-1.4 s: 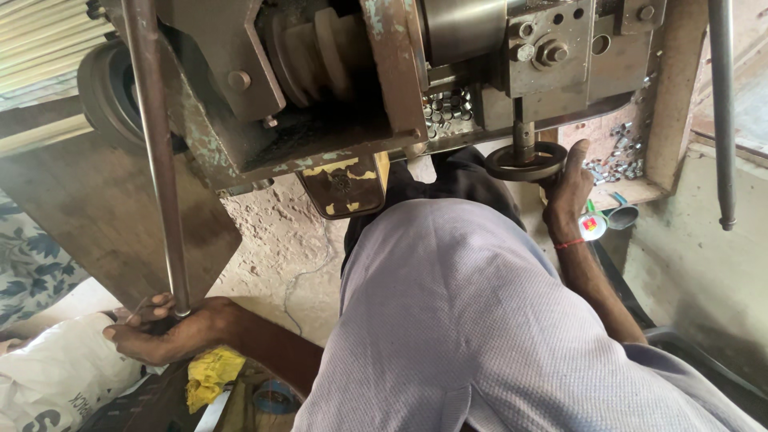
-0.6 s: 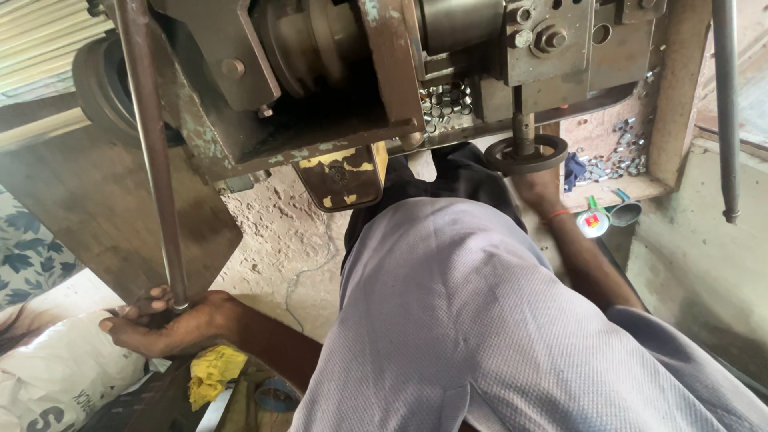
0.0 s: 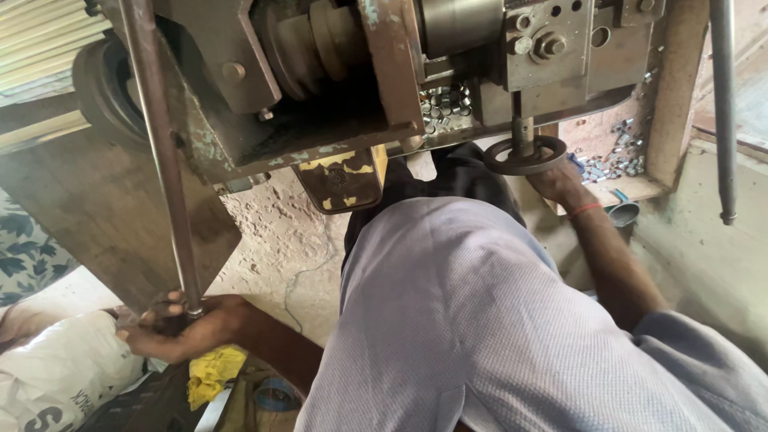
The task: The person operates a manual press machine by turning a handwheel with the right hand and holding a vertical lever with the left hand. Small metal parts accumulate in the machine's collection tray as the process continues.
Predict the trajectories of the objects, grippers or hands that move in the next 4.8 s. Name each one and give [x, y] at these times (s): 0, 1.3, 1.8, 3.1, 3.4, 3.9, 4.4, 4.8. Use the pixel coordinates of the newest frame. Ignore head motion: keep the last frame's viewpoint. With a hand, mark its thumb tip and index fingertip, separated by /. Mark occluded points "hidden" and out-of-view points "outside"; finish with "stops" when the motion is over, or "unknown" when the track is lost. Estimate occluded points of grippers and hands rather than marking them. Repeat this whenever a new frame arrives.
left hand: [135, 328]/[117, 319] [116, 336]/[140, 316] [105, 334]/[142, 320] [112, 338]/[141, 309] [113, 335]/[150, 311] [124, 332]/[134, 306] [120, 324]/[135, 306] [114, 334]/[144, 312]
right hand: [519, 162]/[516, 158] [592, 133]/[549, 156] [515, 162]/[514, 161] [545, 155]/[525, 156] [599, 136]/[550, 153] [496, 173]/[498, 168] [497, 186]/[487, 174] [498, 173]/[480, 162]

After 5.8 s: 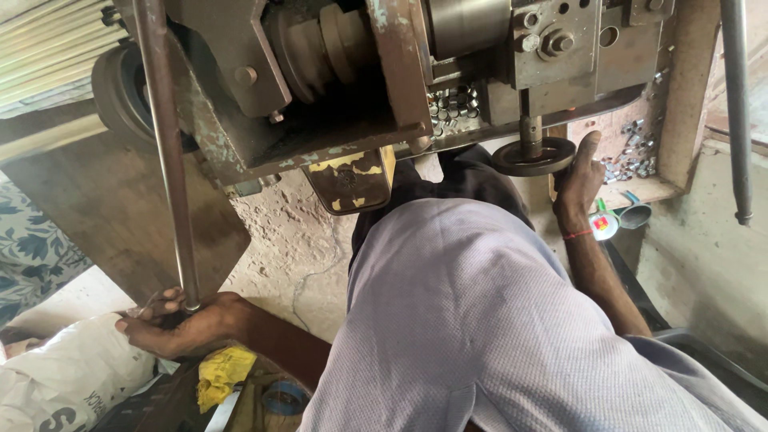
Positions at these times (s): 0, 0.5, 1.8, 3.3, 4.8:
left hand: [119, 331]/[154, 314] [116, 328]/[151, 315] [123, 332]/[151, 311] [176, 309]/[145, 328] [131, 335]/[132, 306]
right hand: [599, 135]/[553, 159] [499, 164]/[500, 155] [541, 159]/[524, 173] [538, 162]/[530, 156] [542, 161]/[534, 160]

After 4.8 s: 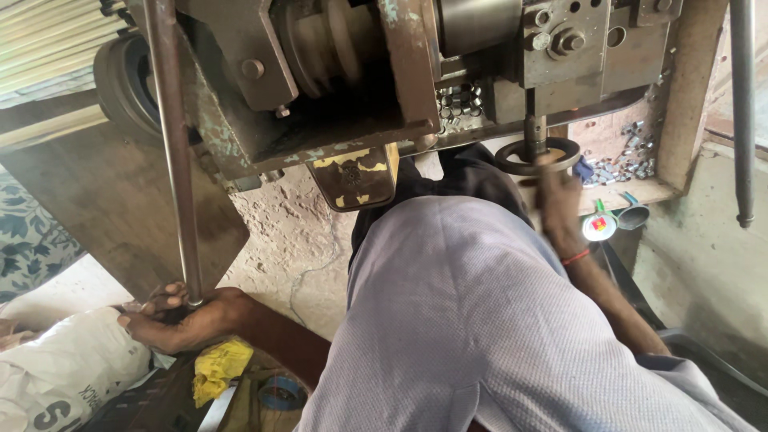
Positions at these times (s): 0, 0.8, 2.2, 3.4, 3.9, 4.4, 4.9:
long shiny steel lever: [175, 132] [181, 134] [173, 132] [179, 130] [175, 119] [189, 123] [191, 126]
left hand: [130, 329]/[131, 301] [139, 328]/[128, 303] [129, 332]/[150, 306] [131, 328]/[155, 307] [127, 325]/[158, 309] [204, 301]/[162, 320] [207, 299]/[170, 322]
right hand: [545, 162]/[536, 161] [534, 164]/[518, 156] [596, 143]/[554, 168] [544, 180]/[533, 177] [546, 158]/[537, 156] [548, 165]/[549, 158] [536, 160]/[534, 150]

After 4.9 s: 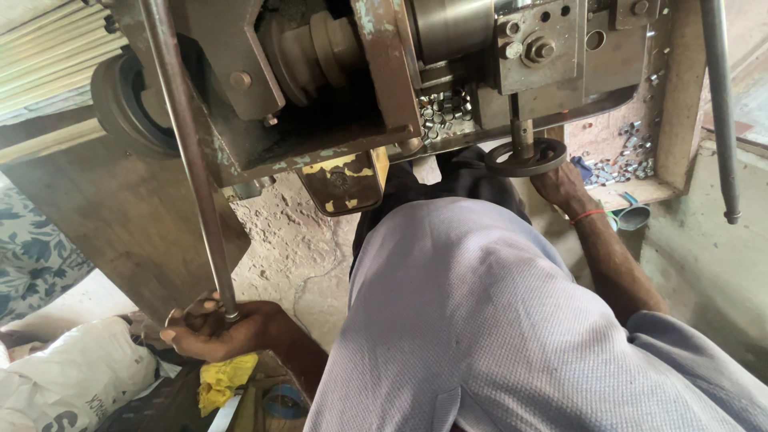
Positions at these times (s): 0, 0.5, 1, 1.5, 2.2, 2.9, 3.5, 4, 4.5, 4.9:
long shiny steel lever: [190, 143] [177, 140] [178, 147] [178, 148] [173, 141] [178, 145] stops
left hand: [208, 309]/[172, 332] [130, 341]/[130, 323] [129, 340]/[131, 319] [134, 343]/[131, 319] [157, 322]/[128, 329] [156, 343]/[123, 343] [160, 318]/[124, 342] [134, 338]/[116, 320] [127, 330]/[120, 315] [124, 330]/[123, 315]
right hand: [532, 163]/[530, 152] [491, 182]/[486, 174] [500, 181]/[501, 172] [599, 147]/[554, 178] [591, 139]/[561, 177] [508, 170]/[503, 171] [536, 192]/[523, 192] [570, 152]/[537, 161] [594, 145]/[553, 181] [602, 140]/[567, 180]

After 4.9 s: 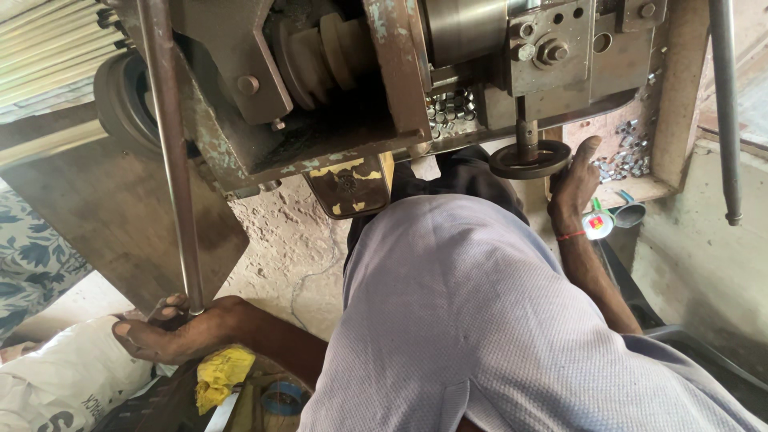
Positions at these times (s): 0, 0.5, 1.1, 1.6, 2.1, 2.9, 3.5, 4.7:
black handwheel: [529, 160] [532, 158] [526, 156] [527, 156] [523, 156] [555, 211] stops
long shiny steel lever: [174, 140] [172, 138] [161, 135] [183, 139] [165, 141] [188, 153] [269, 133] [223, 180]
dark steel lever with knob tip: [726, 104] [726, 104] [726, 104] [726, 104] [726, 104] [725, 83] outside hidden
left hand: [119, 329]/[117, 314] [122, 327]/[118, 310] [127, 331]/[118, 304] [175, 327]/[165, 302] [166, 322]/[168, 305] [207, 314]/[197, 292] [275, 238]/[266, 231] [276, 272]/[260, 260]
right hand: [601, 141]/[566, 180] [571, 152]/[543, 168] [497, 181]/[493, 176] [515, 161]/[514, 154] [546, 170]/[559, 179] [718, 100]/[727, 116] [753, 109]/outside unknown

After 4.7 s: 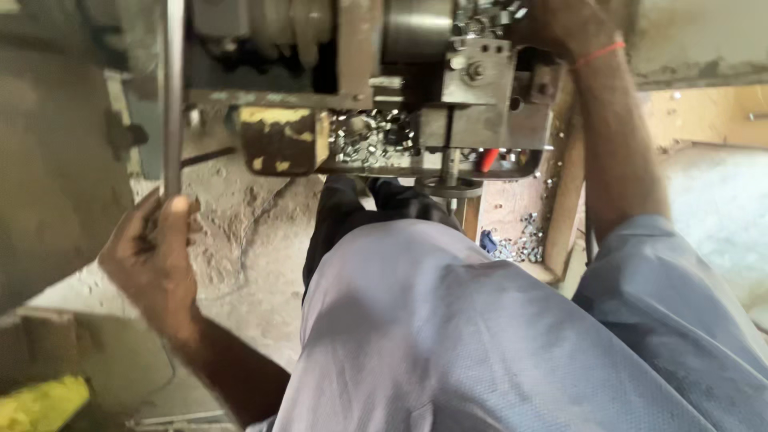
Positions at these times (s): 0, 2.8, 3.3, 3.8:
long shiny steel lever: [173, 84] [175, 76] [160, 62] [157, 60]
left hand: [178, 202]/[165, 188] [215, 193]/[190, 182] [201, 189]/[173, 179] [195, 187]/[168, 182]

